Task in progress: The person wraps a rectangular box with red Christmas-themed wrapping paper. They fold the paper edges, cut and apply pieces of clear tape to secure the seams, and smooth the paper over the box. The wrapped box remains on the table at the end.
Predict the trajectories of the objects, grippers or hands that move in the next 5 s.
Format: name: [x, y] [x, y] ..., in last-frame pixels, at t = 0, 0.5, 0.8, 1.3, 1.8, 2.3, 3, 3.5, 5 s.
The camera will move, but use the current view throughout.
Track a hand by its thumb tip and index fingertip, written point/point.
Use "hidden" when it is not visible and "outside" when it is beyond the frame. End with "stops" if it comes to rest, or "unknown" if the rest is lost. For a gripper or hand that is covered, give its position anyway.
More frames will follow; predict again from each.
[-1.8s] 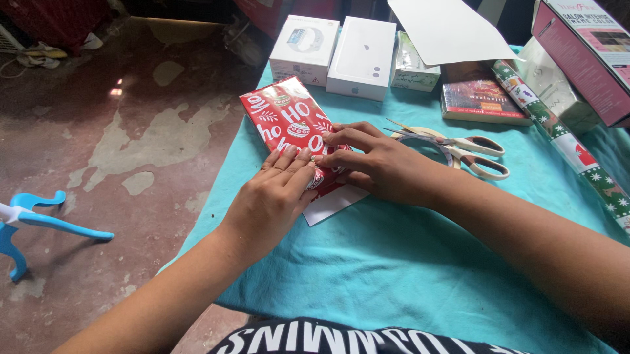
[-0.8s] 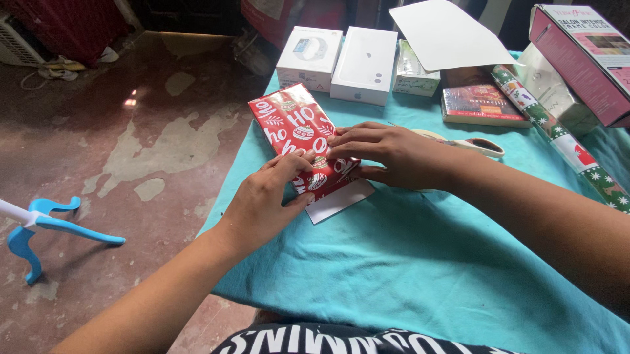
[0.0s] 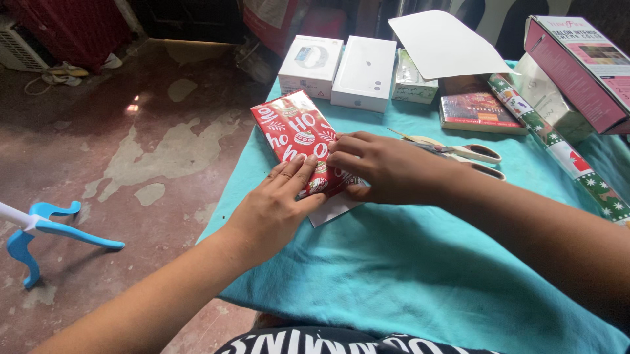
left hand: [302, 207]/[318, 192] [303, 207]/[310, 200] [291, 213]/[304, 204] [273, 224]/[294, 215] [287, 220]/[301, 211] [286, 212]/[305, 204] [300, 209]/[304, 206] [300, 189]/[299, 183] [310, 173]/[306, 169]
right hand: [349, 193]/[330, 162] [350, 192]/[322, 160] [360, 186]/[327, 161] [358, 185]/[325, 161] [356, 186]/[333, 148] [372, 188]/[371, 170] [367, 190]/[357, 174] [360, 178]/[358, 165] [358, 163]/[352, 159]

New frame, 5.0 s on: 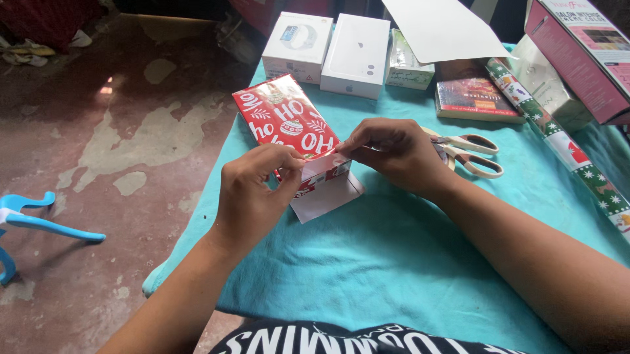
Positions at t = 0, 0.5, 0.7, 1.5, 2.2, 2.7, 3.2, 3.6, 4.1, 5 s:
left hand: [300, 168]/[296, 163] [318, 158]/[311, 152] [320, 161]/[312, 147] [322, 166]/[312, 152] [316, 171]/[306, 157] [310, 180]/[306, 168] [308, 181]/[302, 177] [304, 173]/[303, 170] [328, 164]/[323, 161] [322, 167]/[319, 166]
right hand: [351, 156]/[345, 153] [351, 161]/[341, 155] [366, 142]/[348, 132] [354, 161]/[345, 157] [339, 167]/[334, 164] [339, 169]/[333, 163] [341, 170]/[335, 166] [345, 158]/[339, 159] [342, 162]/[336, 162] [356, 144]/[347, 135]

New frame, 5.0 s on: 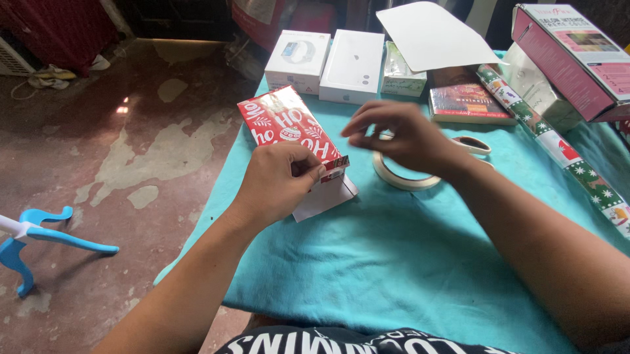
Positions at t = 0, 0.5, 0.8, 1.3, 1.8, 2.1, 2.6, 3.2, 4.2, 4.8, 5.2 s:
white-handled scissors: [460, 146] [460, 146] [460, 146] [460, 146] [460, 146] [460, 146] [446, 142] [467, 150] [485, 124] [533, 101] [504, 118]
roll of tape: [408, 162] [408, 162] [408, 162] [408, 162] [408, 162] [408, 162] [408, 162] [420, 155] [462, 142] [461, 163] [461, 180]
left hand: [321, 170]/[318, 169] [314, 173]/[311, 171] [298, 181]/[297, 180] [289, 188]/[282, 195] [286, 182]/[281, 189] [286, 182]/[280, 191] [307, 182]/[309, 163] [406, 200]/[419, 186] [437, 166]/[422, 136] [430, 172]/[424, 160] [447, 167]/[441, 143]
right hand: [353, 146]/[344, 139] [332, 172]/[329, 166] [333, 174]/[329, 171] [334, 174]/[328, 168] [333, 168]/[329, 168] [331, 159]/[339, 166] [439, 155]/[432, 129] [481, 179]/[478, 158] [483, 146]/[478, 135] [491, 142]/[516, 103] [479, 152]/[492, 114]

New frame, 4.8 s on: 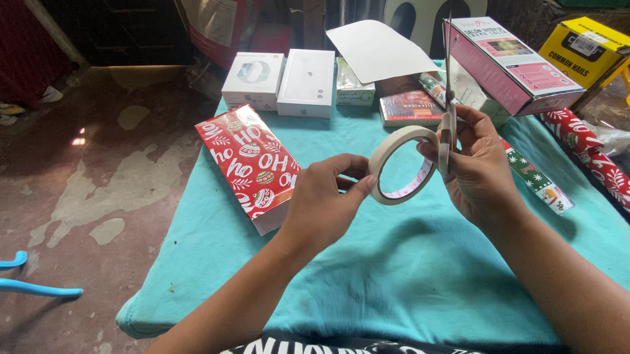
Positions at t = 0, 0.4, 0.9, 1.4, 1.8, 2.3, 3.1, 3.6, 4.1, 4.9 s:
white-handled scissors: [449, 106] [429, 122] [408, 134] [409, 136] [397, 138] [415, 133] [390, 99] [386, 99] [386, 100] [410, 103]
roll of tape: [404, 165] [405, 181] [398, 194] [401, 180] [393, 176] [367, 160] [352, 147] [351, 143] [339, 144] [350, 145]
left hand: [376, 177]/[372, 166] [387, 171]/[384, 148] [373, 164]/[376, 163] [356, 160]/[353, 144] [351, 152]/[348, 146] [312, 114]/[315, 109] [302, 81]/[320, 88] [294, 79]/[319, 88] [280, 65]/[320, 77] [302, 69]/[331, 73]
right hand: [429, 144]/[448, 107] [421, 154]/[430, 118] [410, 167]/[411, 134] [413, 157]/[415, 140] [402, 162]/[405, 145] [422, 154]/[411, 132] [423, 104]/[398, 90] [417, 103]/[392, 91] [422, 116]/[394, 99] [443, 116]/[426, 101]

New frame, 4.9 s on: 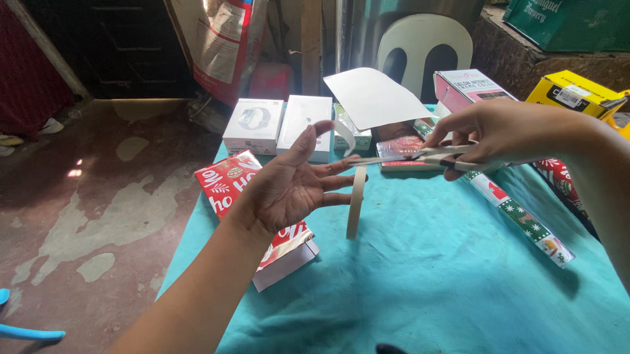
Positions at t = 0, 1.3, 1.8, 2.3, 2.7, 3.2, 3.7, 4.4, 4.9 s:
white-handled scissors: [413, 156] [374, 209] stops
roll of tape: [356, 203] [339, 212] stops
small piece of tape: [345, 137] [363, 183] [380, 193] [374, 224] [368, 229] [369, 227] [364, 223] [355, 220] [351, 222]
left hand: [308, 126]/[336, 127] [331, 176]/[351, 177] [317, 188]/[326, 177] [359, 211]/[363, 213] [363, 222]/[358, 217] [364, 221]/[362, 216] [361, 218]/[361, 214] [347, 222]/[337, 202] [348, 225]/[326, 197]
right hand: [445, 167]/[428, 150] [387, 200]/[376, 183] [396, 201]/[390, 197] [389, 228]/[384, 226] [384, 233]/[380, 219] [383, 232]/[381, 220] [377, 229]/[368, 223] [373, 217]/[361, 213] [366, 224]/[358, 216]

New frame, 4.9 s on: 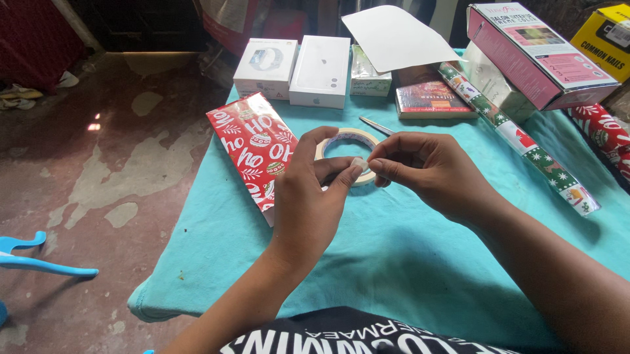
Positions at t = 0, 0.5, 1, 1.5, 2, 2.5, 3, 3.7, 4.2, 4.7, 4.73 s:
small piece of tape: [361, 165] [357, 169] [336, 178] [314, 167] [310, 166] stops
left hand: [358, 166]/[337, 138] [318, 194]/[298, 158] [297, 172]/[296, 161] [299, 173]/[301, 156] [302, 174]/[303, 156] [307, 170]/[301, 154] [309, 168]/[300, 154] [308, 167]/[297, 160] [306, 172]/[297, 164] stops
right hand: [377, 168]/[369, 161] [373, 172]/[366, 166] [354, 183]/[350, 178] [321, 162]/[319, 162] [314, 162]/[315, 163] [312, 161]/[314, 161] [315, 157]/[316, 151] [315, 165]/[316, 167] [326, 153]/[320, 154] [317, 163]/[314, 165] [317, 162]/[314, 165]

